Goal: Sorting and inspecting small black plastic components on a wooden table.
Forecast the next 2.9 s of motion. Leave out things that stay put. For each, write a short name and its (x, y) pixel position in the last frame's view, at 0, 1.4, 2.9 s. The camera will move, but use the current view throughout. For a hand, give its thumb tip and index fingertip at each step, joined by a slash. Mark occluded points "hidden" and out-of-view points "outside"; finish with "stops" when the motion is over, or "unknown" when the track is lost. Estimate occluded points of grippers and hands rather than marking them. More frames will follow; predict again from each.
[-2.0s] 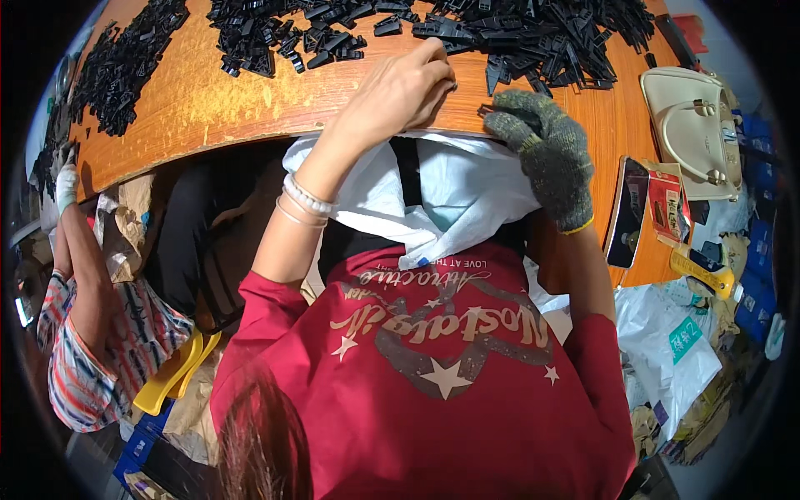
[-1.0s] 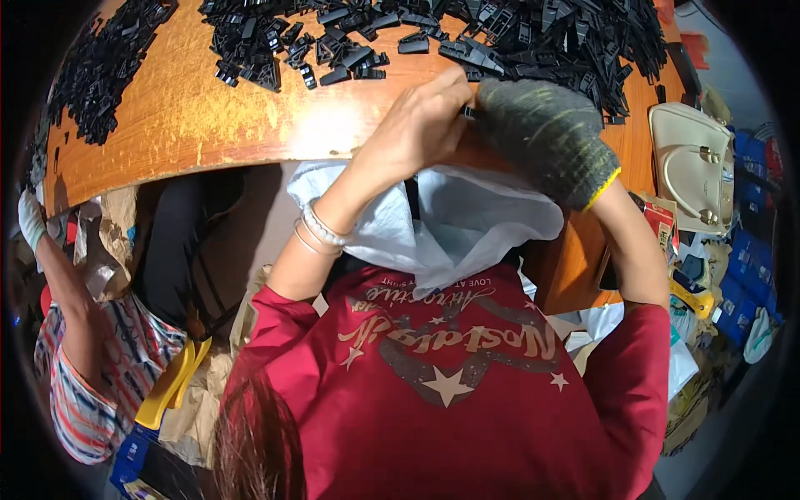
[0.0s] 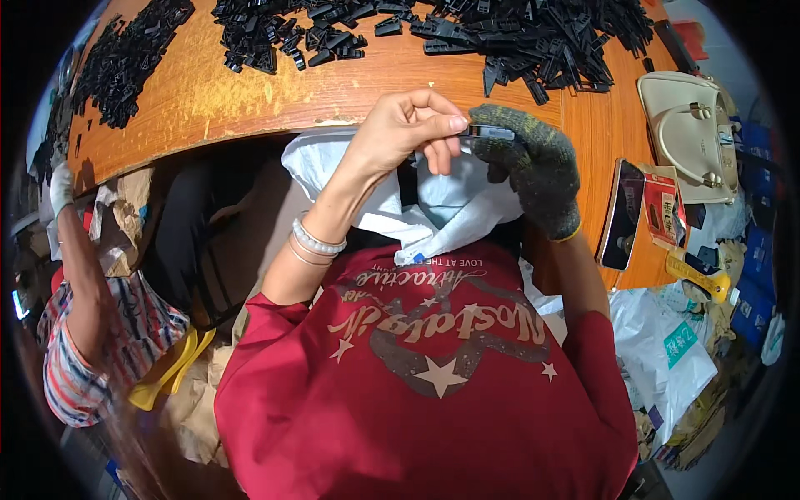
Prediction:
left hand: (462, 120)/(460, 126) (411, 54)/(404, 44) (429, 96)/(441, 93)
right hand: (493, 140)/(479, 118) (485, 133)/(473, 117) (499, 132)/(492, 103)

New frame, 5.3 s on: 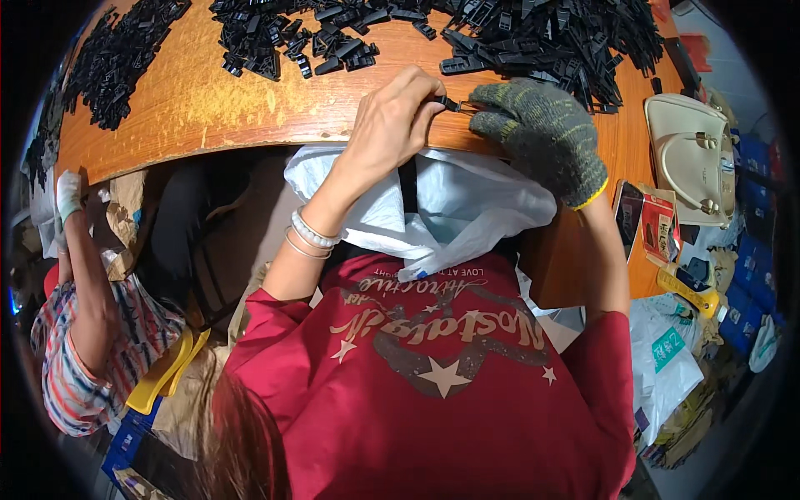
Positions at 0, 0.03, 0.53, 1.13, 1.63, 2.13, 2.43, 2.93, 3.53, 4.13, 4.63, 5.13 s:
long black slotted plastic piece: (475, 107) (475, 108) (459, 109) (494, 135) (459, 185) hidden hidden hidden hidden hidden hidden hidden
small black plastic clip: (449, 104) (450, 105) (446, 108) (471, 132) hidden hidden hidden hidden hidden hidden hidden hidden
long black slotted plastic piece: hidden hidden hidden hidden hidden (483, 116) (492, 104) (496, 114) (484, 125) (474, 121) (496, 147) (470, 189)
small black plastic clip: hidden hidden hidden hidden hidden hidden hidden (460, 118) (467, 122) (466, 136) (465, 148) hidden
left hand: (440, 105)/(436, 94) (440, 106)/(436, 95) (443, 116)/(445, 102) (460, 123)/(464, 119) (480, 116)/(443, 105) (474, 129)/(466, 126) (433, 35)/(418, 25) (448, 119)/(457, 108) (452, 124)/(461, 113) (451, 120)/(452, 114) (453, 131)/(461, 119) (503, 131)/(482, 118)
right hand: (494, 131)/(482, 115) (493, 128)/(483, 111) (455, 124)/(468, 113) (506, 154)/(493, 117) (465, 198)/(461, 168) (490, 136)/(482, 106) (497, 148)/(489, 123) (502, 145)/(500, 120) (486, 141)/(492, 118) (467, 133)/(476, 119) (509, 159)/(503, 126) (495, 201)/(485, 172)

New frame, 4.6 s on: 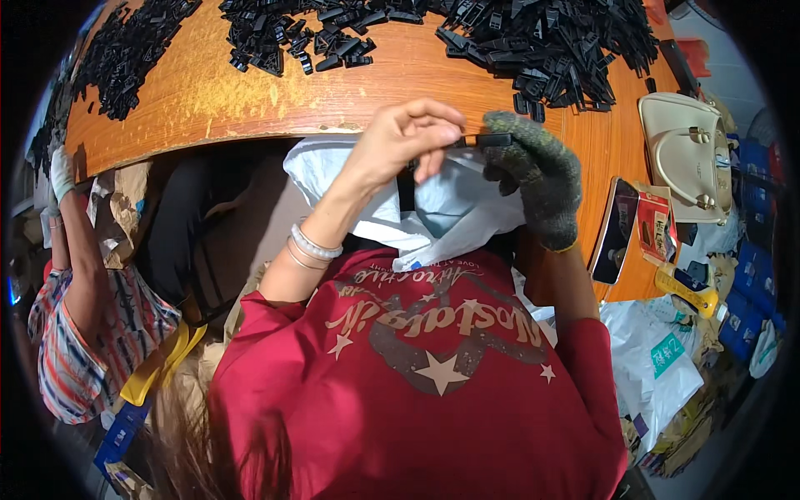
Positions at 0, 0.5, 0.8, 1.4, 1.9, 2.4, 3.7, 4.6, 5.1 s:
long black slotted plastic piece: (488, 140) (464, 183) hidden hidden hidden hidden hidden hidden hidden
long black slotted plastic piece: hidden hidden hidden (501, 103) (471, 120) (459, 135) (493, 153) hidden hidden
small black plastic clip: hidden hidden hidden hidden (419, 116) (435, 131) (473, 152) hidden hidden
long black slotted plastic piece: hidden hidden hidden (485, 84) (485, 84) (485, 84) (485, 84) (479, 124) (480, 126)
left hand: (446, 124)/(454, 114) (496, 126)/(475, 114) (536, 112)/(500, 94) (481, 139)/(464, 145) (410, 113)/(407, 99) (431, 139)/(431, 124) (467, 153)/(459, 160) (426, 84)/(417, 85) (419, 105)/(420, 97)
right hand: (501, 151)/(494, 121) (488, 195)/(479, 166) (515, 178)/(506, 159) (485, 151)/(478, 120) (485, 157)/(469, 127) (465, 146)/(470, 129) (489, 168)/(480, 139) (490, 151)/(478, 114) (481, 144)/(486, 113)

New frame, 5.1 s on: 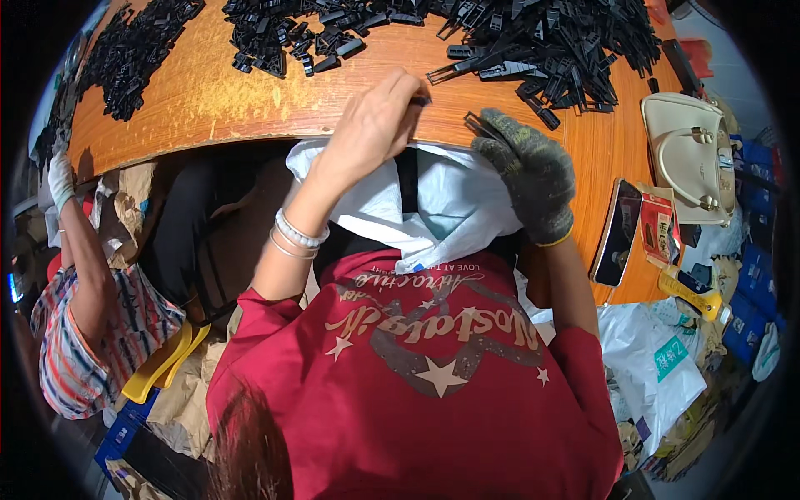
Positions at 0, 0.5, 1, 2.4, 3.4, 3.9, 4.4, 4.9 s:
long black slotted plastic piece: (481, 127) (464, 122) (444, 122) hidden hidden hidden hidden hidden
small black plastic clip: (421, 100) (438, 120) (428, 120) hidden hidden hidden hidden hidden
long black slotted plastic piece: (455, 70) (455, 70) (455, 70) (446, 70) (466, 113) (449, 105) (467, 113) (488, 123)
small black plastic clip: hidden hidden hidden hidden (428, 102) (429, 106) (436, 110) (445, 115)
left hand: (420, 107)/(421, 99) (425, 123)/(432, 111) (427, 131)/(429, 116) (432, 83)/(421, 76) (424, 108)/(425, 95) (419, 110)/(422, 99) (418, 112)/(412, 106) (432, 111)/(436, 94)
right hand: (482, 146)/(487, 115) (470, 130)/(465, 106) (441, 139)/(452, 116) (488, 152)/(477, 127) (483, 135)/(470, 122) (458, 111)/(465, 92) (422, 128)/(429, 103) (494, 140)/(483, 117)

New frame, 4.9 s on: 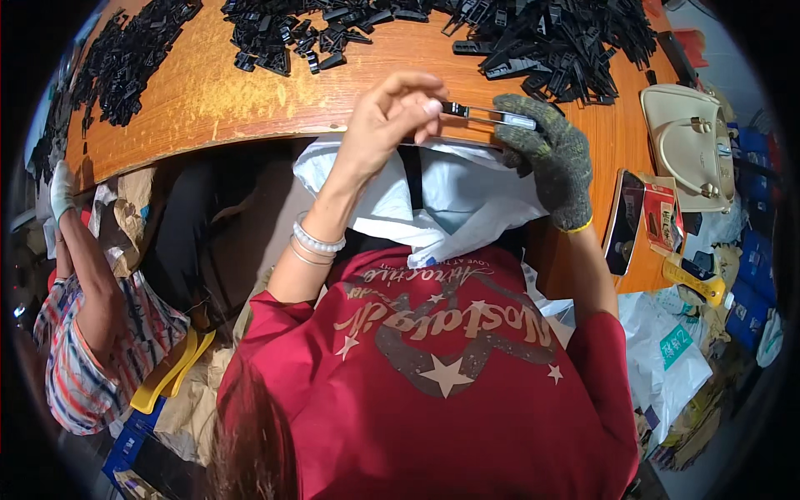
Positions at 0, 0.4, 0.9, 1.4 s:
long black slotted plastic piece: (498, 117) (497, 138) hidden hidden
small black plastic clip: (455, 110) (475, 133) hidden hidden
left hand: (443, 106)/(446, 89) (472, 128)/(464, 141) (504, 79)/(489, 65) (461, 97)/(447, 103)
right hand: (504, 134)/(492, 112) (500, 150)/(487, 122) (486, 182)/(473, 164) (489, 137)/(482, 117)

